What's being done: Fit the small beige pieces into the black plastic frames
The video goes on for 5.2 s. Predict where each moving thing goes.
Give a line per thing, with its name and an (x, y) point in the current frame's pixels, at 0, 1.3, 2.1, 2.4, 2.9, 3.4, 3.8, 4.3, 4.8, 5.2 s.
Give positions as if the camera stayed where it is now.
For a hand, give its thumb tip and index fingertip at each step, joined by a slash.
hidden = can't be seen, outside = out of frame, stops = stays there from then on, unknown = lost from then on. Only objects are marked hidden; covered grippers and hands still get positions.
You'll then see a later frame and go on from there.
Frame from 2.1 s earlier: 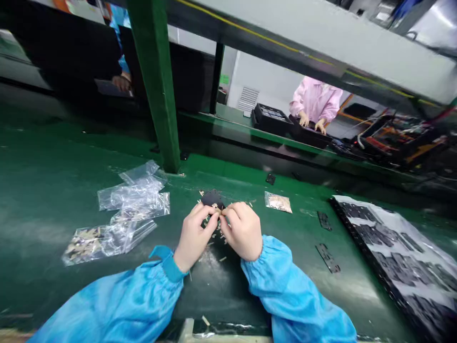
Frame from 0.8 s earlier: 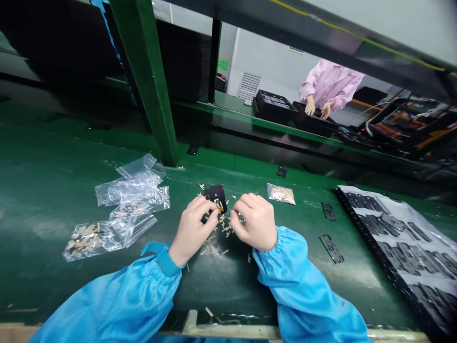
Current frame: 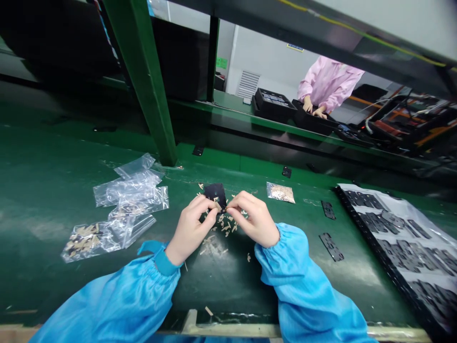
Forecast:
black plastic frame: (215, 198) (220, 215) (215, 199) (216, 201) (217, 203) (217, 203) (217, 204) (217, 206) (217, 212) (217, 211)
left hand: (216, 208)/(219, 215) (219, 213)/(215, 224) (215, 210)/(217, 218) (216, 213)/(219, 220) (215, 215)/(219, 222) (215, 213)/(217, 222) (214, 213)/(215, 223) (210, 215)/(210, 224) (210, 220)/(207, 231) (210, 217)/(204, 229)
right hand: (229, 207)/(229, 213) (227, 214)/(222, 217) (234, 207)/(236, 211) (233, 209)/(234, 214) (231, 212)/(232, 214) (232, 214)/(233, 216) (233, 216)/(234, 216) (234, 221)/(235, 222) (233, 222)/(234, 224) (225, 227)/(233, 236)

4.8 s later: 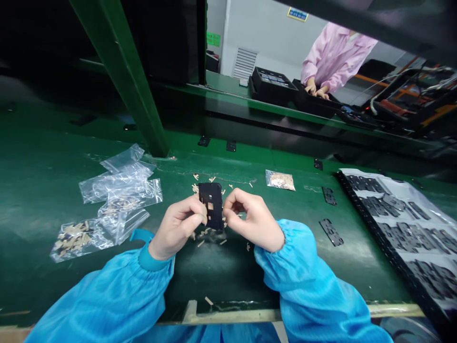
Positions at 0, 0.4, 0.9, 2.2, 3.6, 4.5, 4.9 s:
black plastic frame: (211, 205) hidden (200, 201) (196, 192) (194, 196) hidden (254, 158)
left hand: (203, 214)/(201, 225) (202, 211)/(198, 223) (206, 208)/(201, 219) (210, 205)/(207, 213) (202, 210)/(202, 223) (204, 209)/(200, 221) (203, 193)/(202, 199)
right hand: (229, 215)/(230, 216) (218, 221)/(229, 231) (219, 221)/(228, 230) (216, 219)/(222, 216) (206, 244)/(219, 241) (217, 227)/(215, 244) (252, 171)/(253, 178)

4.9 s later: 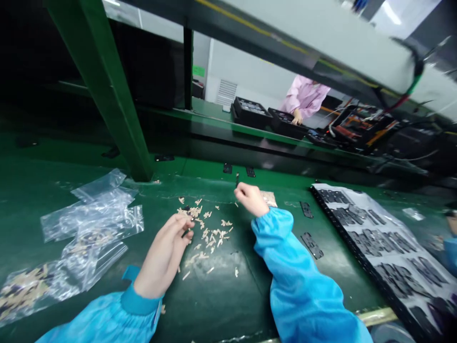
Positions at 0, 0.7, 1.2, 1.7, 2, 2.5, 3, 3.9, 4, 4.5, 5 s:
black plastic frame: (238, 181) (261, 185) (292, 189) stops
black plastic frame: (251, 172) (257, 170) (215, 231) (218, 227) (206, 212) (202, 212) (201, 214) (201, 214) (201, 214) (208, 225) (198, 211)
small beige piece: hidden hidden hidden hidden hidden (201, 223) (197, 222) (196, 221) (194, 221) (202, 233) hidden
left hand: (190, 218)/(189, 224) (191, 219)/(191, 230) (202, 227)/(201, 238) (206, 231)/(203, 242) (198, 223)/(199, 232) (199, 227)/(203, 231) (194, 226)/(198, 232) (192, 224)/(195, 230) (191, 222)/(194, 230) (202, 231)/(199, 242) (192, 224)/(185, 222)
right hand: (237, 191)/(238, 197) (257, 176)/(260, 173) (217, 218)/(223, 224) (212, 208)/(213, 207) (202, 229)/(203, 227) (205, 225)/(204, 227) (214, 222)/(216, 228) (213, 221)/(216, 228) (211, 226)/(218, 232) (210, 228)/(206, 234) (212, 221)/(216, 228)

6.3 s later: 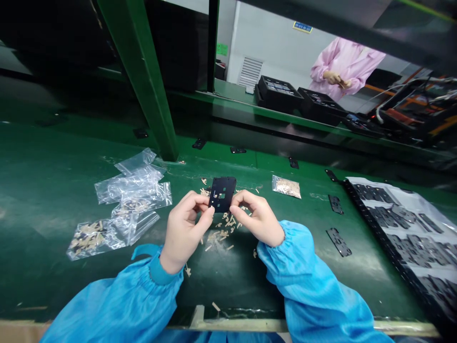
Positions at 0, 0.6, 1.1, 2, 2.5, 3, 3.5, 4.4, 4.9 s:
left hand: (210, 207)/(212, 208) (211, 210)/(213, 209) (212, 207)/(212, 208) (214, 206)/(212, 205) (215, 210)/(216, 206) (218, 211)/(219, 209) (222, 213)/(227, 209) (223, 216)/(222, 215) (219, 213)/(215, 216)
right hand: (231, 206)/(235, 212) (231, 208)/(235, 213) (230, 208)/(235, 213) (235, 209)/(237, 213) (232, 216)/(237, 218) (232, 215)/(235, 221) (234, 215)/(232, 219) (223, 249)/(238, 228) (232, 215)/(234, 223)

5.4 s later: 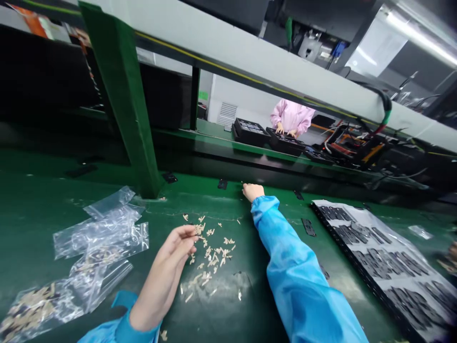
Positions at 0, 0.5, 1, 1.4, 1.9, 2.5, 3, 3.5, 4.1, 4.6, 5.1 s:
black plastic frame: (243, 186) hidden hidden hidden (246, 208) stops
black plastic frame: (223, 184) (222, 183) (211, 197) (199, 212) (175, 240) (165, 228) (191, 230) (188, 226) (181, 228) (194, 241) (205, 242)
left hand: (195, 235)/(195, 228) (188, 233)/(191, 228) (177, 227)/(179, 223) (177, 227)/(178, 223) (182, 224)/(184, 231) (169, 224)/(166, 217) (194, 227)/(192, 218) (188, 227)/(187, 217) (187, 227)/(185, 217) (196, 244)/(201, 247) (205, 253)/(207, 261)
right hand: (241, 190)/(244, 187) (225, 190)/(228, 186) (225, 187)/(227, 183) (226, 185)/(228, 181) (211, 249)/(198, 248) (221, 295)/(213, 270) (243, 272)/(241, 274) (227, 277)/(237, 260) (205, 275)/(208, 270) (212, 266)/(211, 268) (215, 251)/(209, 252)

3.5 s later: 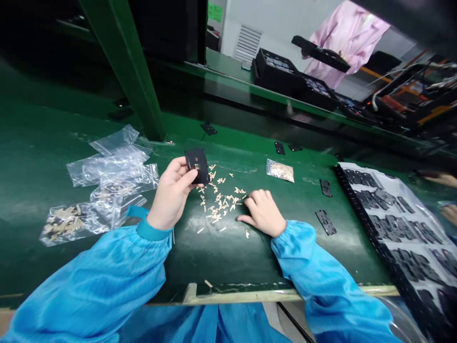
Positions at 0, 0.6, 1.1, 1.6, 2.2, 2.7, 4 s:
black plastic frame: (197, 166) (189, 166) (207, 180) (217, 185) (216, 181) stops
left hand: (198, 170)/(196, 159) (196, 170)/(194, 160) (207, 189)/(212, 192) (217, 199)/(218, 205) (213, 193)/(217, 198) (213, 194)/(217, 199) (210, 193)/(212, 199)
right hand: (237, 221)/(247, 209) (216, 217)/(219, 213) (223, 210)/(222, 212) (227, 198)/(221, 198) (221, 194)/(219, 197) stops

